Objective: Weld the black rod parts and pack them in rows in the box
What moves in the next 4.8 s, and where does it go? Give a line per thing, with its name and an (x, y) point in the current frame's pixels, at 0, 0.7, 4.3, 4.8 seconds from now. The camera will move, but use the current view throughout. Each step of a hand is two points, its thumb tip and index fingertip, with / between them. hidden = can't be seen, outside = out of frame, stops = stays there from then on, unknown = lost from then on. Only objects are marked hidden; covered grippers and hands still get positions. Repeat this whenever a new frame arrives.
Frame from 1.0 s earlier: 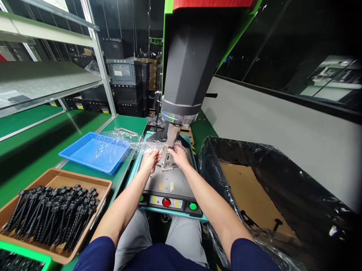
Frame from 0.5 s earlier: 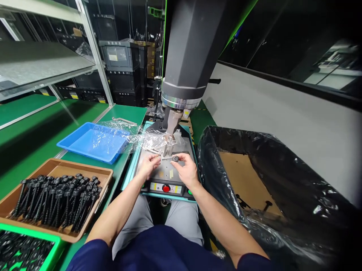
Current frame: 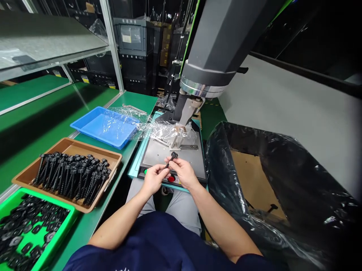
black plastic rod: (171, 159) (118, 186) hidden hidden
left hand: (169, 169)/(170, 168) (121, 198)/(124, 192) (151, 180)/(154, 172) (156, 170)/(157, 167)
right hand: (170, 162)/(168, 158) (148, 181)/(149, 175) (162, 192)/(156, 190) (167, 185)/(159, 186)

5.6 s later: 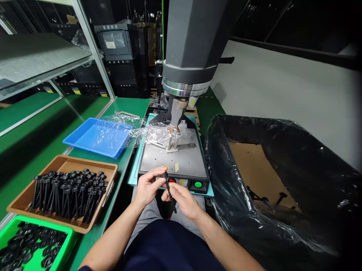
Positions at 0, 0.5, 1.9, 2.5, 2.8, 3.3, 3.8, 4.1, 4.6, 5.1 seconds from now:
black plastic rod: (169, 190) (180, 165) (174, 133) stops
left hand: (165, 179)/(165, 172) (172, 163)/(169, 153) (165, 134)/(164, 135) (167, 134)/(165, 135) (168, 132)/(166, 134) (169, 131)/(167, 133) (169, 132)/(167, 135) (169, 133)/(168, 136) (157, 154)/(156, 155) (145, 177)/(140, 167)
right hand: (171, 186)/(162, 190) (179, 157)/(178, 153) (174, 129)/(173, 128) (186, 134)/(182, 133) (187, 131)/(186, 133) (189, 129)/(188, 131) (189, 133)/(187, 134) (191, 133)/(187, 135) (200, 156)/(199, 156) (199, 185)/(208, 174)

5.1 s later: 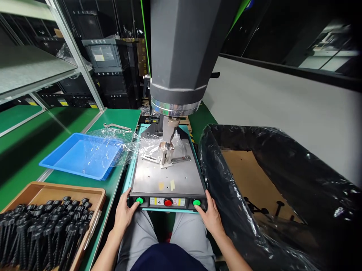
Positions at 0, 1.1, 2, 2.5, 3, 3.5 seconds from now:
black plastic rod: (167, 151) (167, 151) (167, 149) (171, 164) (154, 190) (126, 212)
clear plastic film: (130, 147) (130, 147) (126, 147) (127, 150) (125, 160) (125, 160)
left hand: (137, 201)/(131, 188) (152, 169)/(151, 165) (154, 150)/(153, 151) (155, 155)/(154, 157) (157, 195)/(157, 194) (135, 222)/(135, 216)
right hand: (197, 204)/(205, 190) (194, 188)/(193, 184) (168, 151)/(168, 144) (170, 165)/(171, 158) (151, 193)/(155, 182) (127, 212)/(132, 190)

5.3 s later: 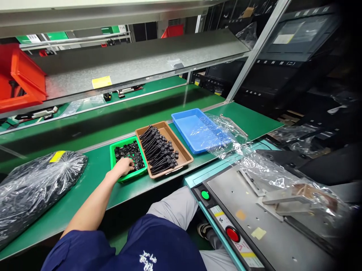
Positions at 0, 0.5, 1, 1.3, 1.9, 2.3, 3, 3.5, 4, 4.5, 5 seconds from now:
black plastic rod: hidden hidden hidden (260, 224) (278, 265) (279, 248) outside (316, 215) (347, 201) (340, 194) (335, 198)
small black round cap: hidden (154, 157) (228, 189) (249, 212) (255, 225) (257, 228) (272, 231) hidden hidden hidden hidden
clear plastic film: (255, 160) (255, 160) (255, 160) (255, 160) (255, 160) (255, 160) (255, 160) (256, 145) (259, 147) (253, 147) (249, 147)
left hand: (133, 168)/(133, 168) (155, 157)/(151, 156) (225, 190)/(222, 184) (245, 214)/(245, 207) (250, 223)/(250, 218) (251, 226)/(250, 224) (268, 235)/(272, 233) (277, 176)/(273, 178) (293, 185)/(287, 183) (299, 184)/(292, 183) (300, 186)/(294, 186)

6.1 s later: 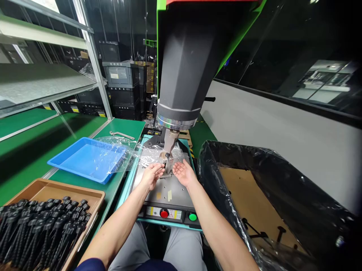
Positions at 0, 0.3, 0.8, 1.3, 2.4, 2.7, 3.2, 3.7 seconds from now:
black plastic rod: (167, 160) (167, 160) (167, 160) (167, 160) (167, 160) (167, 160) (165, 157) (167, 182)
clear plastic film: (131, 154) (132, 154) (132, 154) (132, 154) (132, 153) (131, 153) (127, 154) (131, 162)
left hand: (162, 164)/(160, 164) (155, 177)/(154, 178) (136, 206)/(132, 191) (136, 207)/(132, 190) (154, 159)/(155, 162) (155, 158)/(155, 160) (154, 156)/(155, 158) (160, 180)/(158, 175)
right hand: (182, 159)/(179, 162) (188, 174)/(187, 176) (194, 213)/(200, 200) (195, 214)/(201, 201) (173, 182)/(172, 179) (171, 166)/(169, 163) (167, 156)/(168, 155) (168, 181)/(170, 174)

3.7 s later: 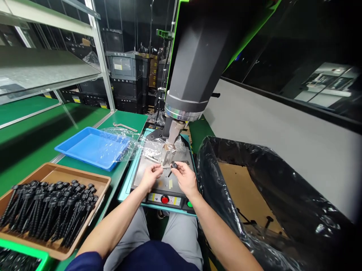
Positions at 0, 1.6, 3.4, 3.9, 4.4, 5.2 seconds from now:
black plastic rod: (173, 168) (28, 229) hidden hidden hidden hidden
black plastic rod: hidden hidden hidden (203, 195) (160, 199) (163, 203)
small black round cap: hidden hidden hidden (118, 202) (150, 192) (158, 193)
left hand: (164, 168)/(161, 165) (35, 225)/(37, 222) outside (117, 208)/(115, 197) (151, 199)/(153, 186) (157, 197)/(161, 186)
right hand: (172, 169)/(173, 163) (166, 197)/(165, 192) unknown

